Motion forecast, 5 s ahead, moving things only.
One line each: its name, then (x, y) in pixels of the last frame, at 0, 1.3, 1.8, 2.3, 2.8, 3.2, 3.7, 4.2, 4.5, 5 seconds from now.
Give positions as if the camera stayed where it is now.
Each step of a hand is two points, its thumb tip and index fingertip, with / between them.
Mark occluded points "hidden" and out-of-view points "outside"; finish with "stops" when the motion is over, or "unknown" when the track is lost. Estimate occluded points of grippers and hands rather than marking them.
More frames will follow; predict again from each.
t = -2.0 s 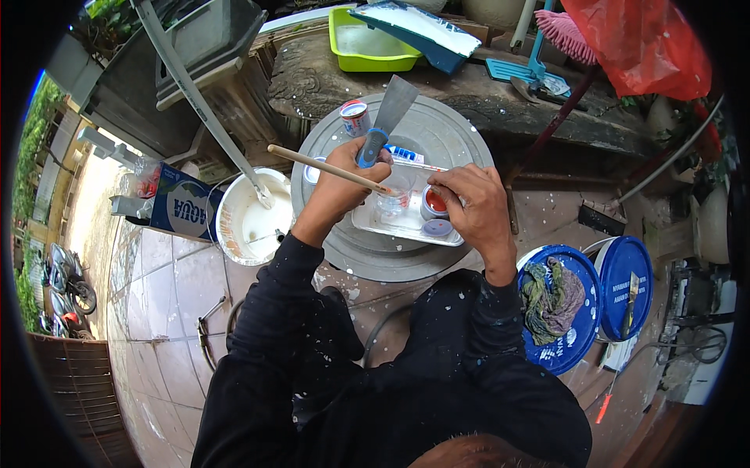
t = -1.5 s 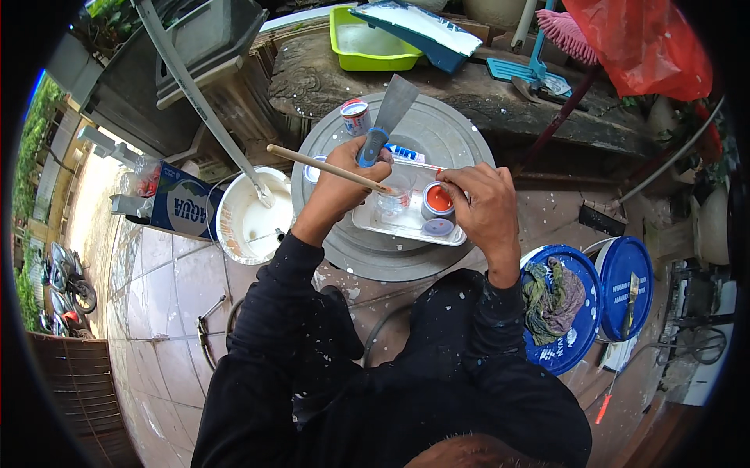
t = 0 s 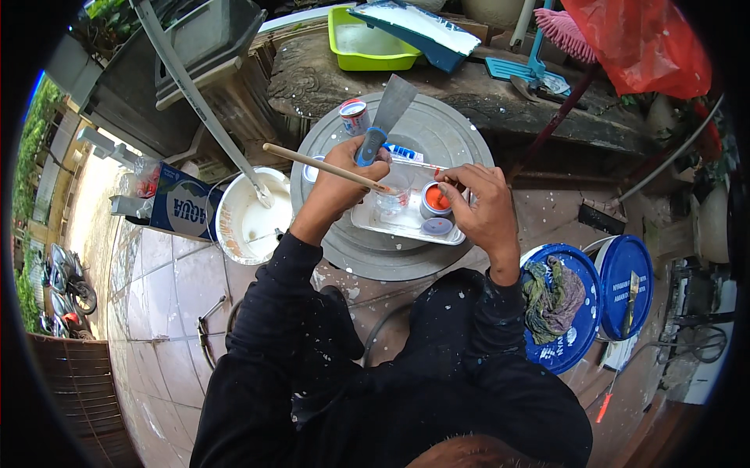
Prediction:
putty knife with blue handle: (382, 121) (384, 121) (384, 121) (385, 121) (385, 121) (386, 121) (385, 121) (384, 122) (387, 120) (333, 98)
long wooden paintbrush: (332, 168) (332, 169) (332, 169) (335, 169) (334, 169) (333, 169) (333, 168) (333, 171) (344, 167) (331, 248)
clear plastic cup: (393, 200) (393, 200) (393, 201) (395, 200) (394, 201) (393, 201) (394, 200) (393, 200) (398, 202) (375, 207)
left hand: (386, 165)/(383, 163) (386, 165)/(382, 163) (386, 165)/(382, 163) (386, 166)/(383, 163) (386, 165)/(382, 163) (386, 165)/(382, 163) (386, 165)/(383, 162) (385, 166)/(382, 164) (397, 157)/(387, 160) (341, 111)/(350, 130)

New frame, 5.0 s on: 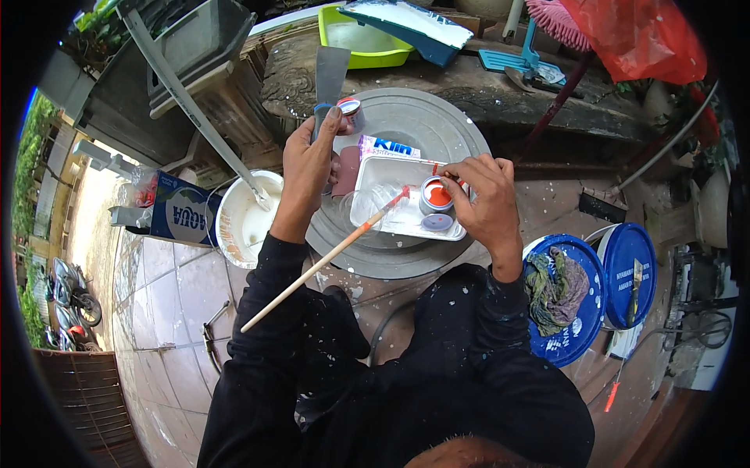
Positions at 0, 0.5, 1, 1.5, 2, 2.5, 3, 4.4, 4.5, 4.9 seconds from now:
putty knife with blue handle: (327, 98) (322, 92) (331, 100) (349, 102) (352, 104) (355, 107) (367, 114) stops
left hand: (336, 111)/(345, 129) (341, 111)/(341, 122) (310, 107)/(343, 121) (326, 115)/(349, 120) (337, 122)/(348, 125) (343, 125)/(350, 129) (350, 130)/(355, 134) (354, 133)/(358, 135) stops

